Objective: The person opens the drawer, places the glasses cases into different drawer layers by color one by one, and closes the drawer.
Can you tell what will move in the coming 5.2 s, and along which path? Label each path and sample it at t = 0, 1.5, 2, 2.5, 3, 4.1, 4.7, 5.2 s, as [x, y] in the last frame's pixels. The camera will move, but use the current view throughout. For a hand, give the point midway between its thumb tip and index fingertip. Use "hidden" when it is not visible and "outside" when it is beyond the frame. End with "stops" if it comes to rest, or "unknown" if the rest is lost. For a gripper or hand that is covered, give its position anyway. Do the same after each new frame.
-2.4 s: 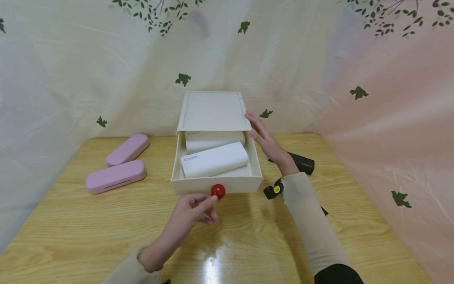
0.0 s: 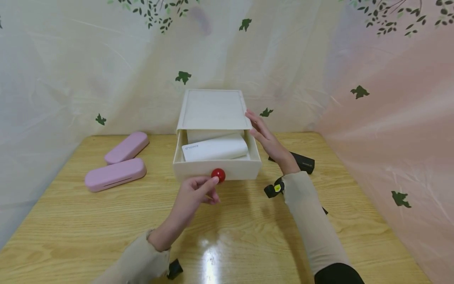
white drawer with red knob: [217, 163] [217, 151] [216, 146] [216, 143] [215, 139] stops
left hand: [219, 183] [219, 168] [219, 161] [219, 157] [218, 152] [219, 147] [219, 149] [218, 160]

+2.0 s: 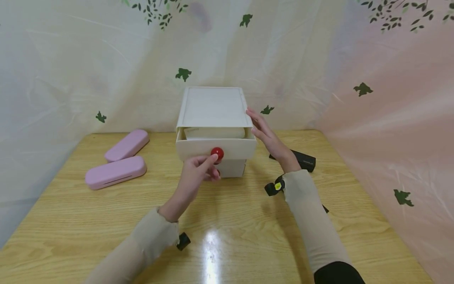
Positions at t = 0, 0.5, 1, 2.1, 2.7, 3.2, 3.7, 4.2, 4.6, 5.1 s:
white drawer with red knob: [226, 163] [226, 163] [226, 163] [226, 163] [226, 163] [226, 163] [226, 163] [212, 156] stops
left hand: [219, 159] [219, 155] [218, 150] [219, 145] [219, 147] [218, 158] [217, 165] stops

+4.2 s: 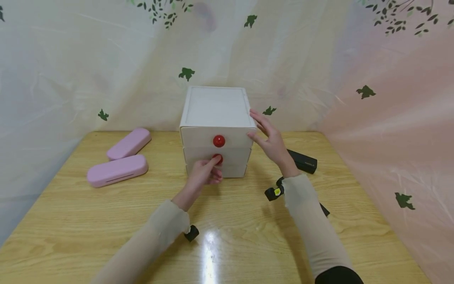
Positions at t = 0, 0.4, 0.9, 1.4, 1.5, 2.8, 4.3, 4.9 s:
white drawer with red knob: [219, 156] [219, 156] [219, 157] [218, 161] [218, 162] [217, 172] [217, 177] [218, 179]
left hand: [222, 162] [222, 161] [222, 162] [222, 169] [222, 170] [222, 188] [223, 200] [224, 203]

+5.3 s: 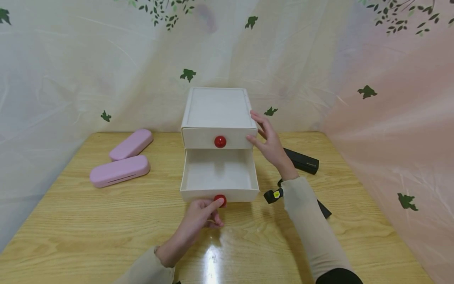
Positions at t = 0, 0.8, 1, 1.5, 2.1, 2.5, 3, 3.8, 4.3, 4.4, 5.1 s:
left hand: [226, 204] [226, 208] [226, 208] [222, 213] [207, 208] [195, 207] [181, 204] [162, 183] [140, 170] [138, 169] [128, 168]

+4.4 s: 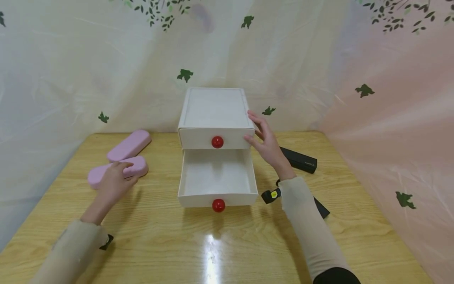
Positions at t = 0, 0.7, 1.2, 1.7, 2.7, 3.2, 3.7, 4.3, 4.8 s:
pink glasses case: [118, 172] [118, 172] [118, 172] [120, 176] [127, 175] [134, 171] [142, 167] [152, 165] [175, 169]
left hand: [136, 170] [126, 169] [125, 170] [127, 172] [133, 173] [140, 170] [147, 166] [159, 164] [181, 168]

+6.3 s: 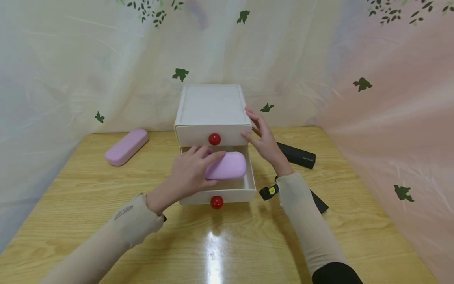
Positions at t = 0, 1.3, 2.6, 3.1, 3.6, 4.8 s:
left hand: [223, 168] [215, 167] [213, 161] [209, 160] [191, 156] [136, 156]

